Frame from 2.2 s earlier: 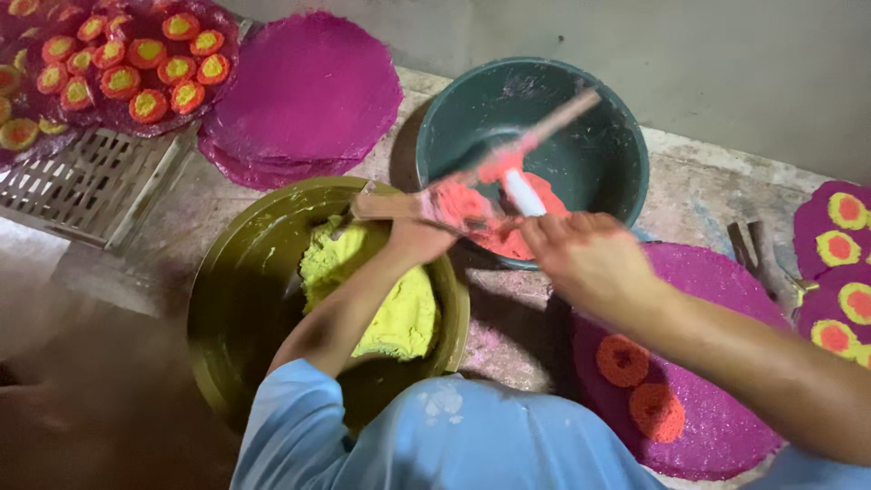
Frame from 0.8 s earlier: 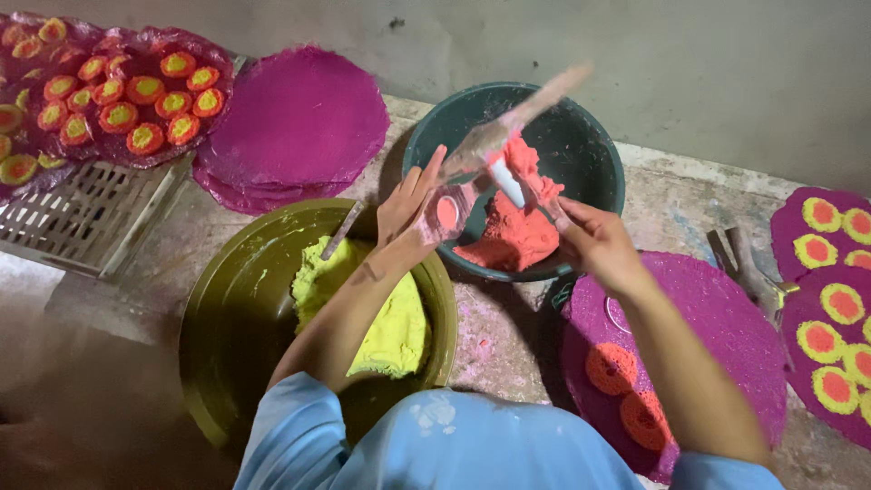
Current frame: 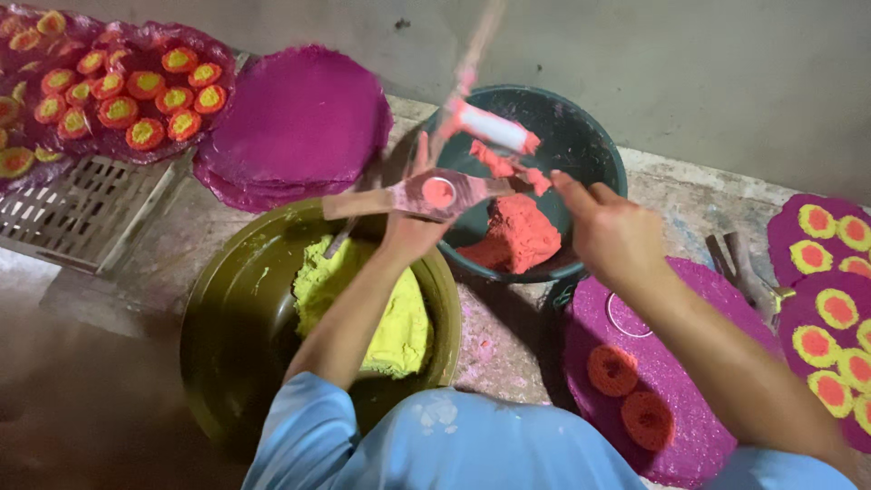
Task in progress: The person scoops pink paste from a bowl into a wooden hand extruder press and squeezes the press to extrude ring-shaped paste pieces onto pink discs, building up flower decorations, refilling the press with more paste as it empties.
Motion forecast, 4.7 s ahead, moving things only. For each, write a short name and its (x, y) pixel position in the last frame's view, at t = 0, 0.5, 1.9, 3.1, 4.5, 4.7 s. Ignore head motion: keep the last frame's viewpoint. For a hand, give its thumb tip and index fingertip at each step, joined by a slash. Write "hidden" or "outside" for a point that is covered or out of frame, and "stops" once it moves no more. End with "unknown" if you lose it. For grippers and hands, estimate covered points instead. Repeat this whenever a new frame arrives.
wooden hand extruder press: (438, 180) (467, 207) (417, 180) (479, 187) (452, 212) (446, 218)
wooden spatula stick: (524, 173) (516, 232) (465, 237) (513, 182) (543, 249) (547, 247)
left hand: (468, 205)/(414, 135) (461, 239)/(453, 176) (434, 196)/(431, 163) (489, 236)/(488, 223) (439, 268)/(449, 222) (430, 271)/(440, 221)
right hand: (583, 210)/(560, 178) (536, 239)/(548, 245) (496, 262)/(485, 233) (524, 219)/(522, 185) (572, 252)/(554, 226) (580, 261)/(559, 240)

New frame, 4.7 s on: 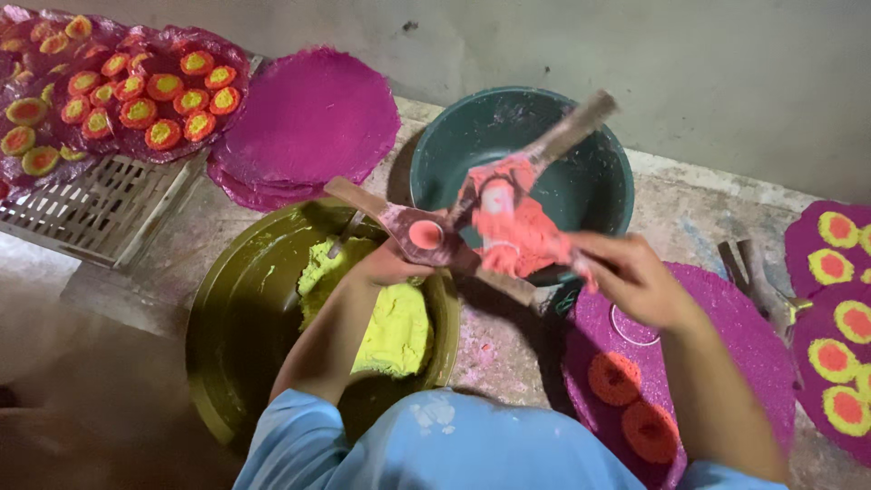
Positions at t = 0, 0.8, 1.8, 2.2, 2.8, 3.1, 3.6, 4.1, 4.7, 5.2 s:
wooden hand extruder press: (452, 220) (384, 187) (579, 368) (609, 437) (870, 417) outside (861, 450) (665, 416) (685, 394) (641, 375)
wooden spatula stick: (551, 252) (507, 250) (536, 249) stops
thin white ring: (634, 324) (634, 324) (634, 324) (634, 324) (634, 324) (634, 324) (607, 369) hidden hidden hidden
magenta disc with pink paste rings: (680, 374) (680, 374) (680, 374) (680, 374) (647, 351) (655, 363) (674, 364) stops
left hand: (435, 273)/(445, 224) (391, 235)/(397, 220) (549, 390)/(557, 347) (591, 446)/(613, 419) (551, 283)/(537, 267) (536, 350)/(531, 323) (574, 394)/(580, 385) (574, 294)/(638, 294) (596, 301)/(617, 279) (538, 275)/(567, 273)
right hand: (583, 267)/(562, 245) (523, 229)/(532, 239) (671, 418)/(671, 362) outside/(695, 460) outside/(779, 437) outside/(797, 454) outside/(780, 459) outside/(662, 475) (762, 448)/(706, 448) (698, 414)/(671, 467)

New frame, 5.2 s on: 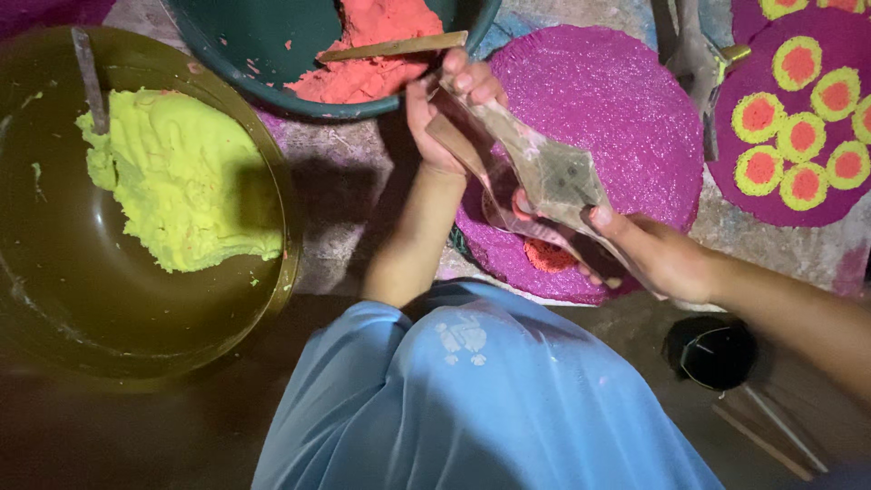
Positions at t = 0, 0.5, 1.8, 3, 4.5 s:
wooden hand extruder press: (544, 184) (547, 158) (734, 233) (576, 187) (551, 114)
magenta disc with pink paste rings: (578, 161) (578, 161) (574, 165) (592, 177) (592, 177)
left hand: (413, 86)/(449, 74) (445, 35)/(469, 50) (471, 104)/(464, 51) (438, 76)/(503, 70) (449, 46)/(484, 44)
right hand: (602, 211)/(579, 262) (593, 202)/(591, 230) (796, 330)/(683, 255) (641, 201)/(594, 236) (605, 151)/(614, 152)

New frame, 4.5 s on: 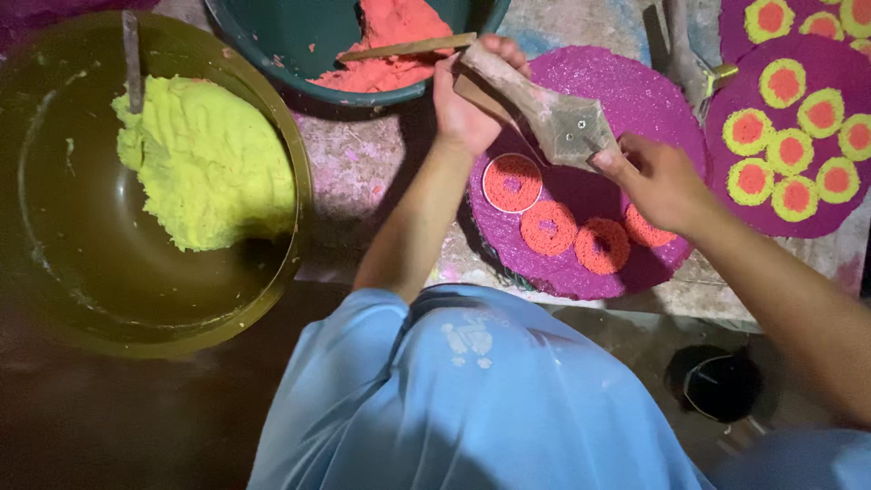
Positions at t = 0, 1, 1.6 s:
wooden hand extruder press: (551, 120) (607, 202) (437, 351)
left hand: (458, 54)/(490, 53) (567, 219)/(600, 189) (416, 349)/(422, 310)
right hand: (602, 155)/(611, 160) (606, 288)/(614, 278) (519, 358)/(517, 326)

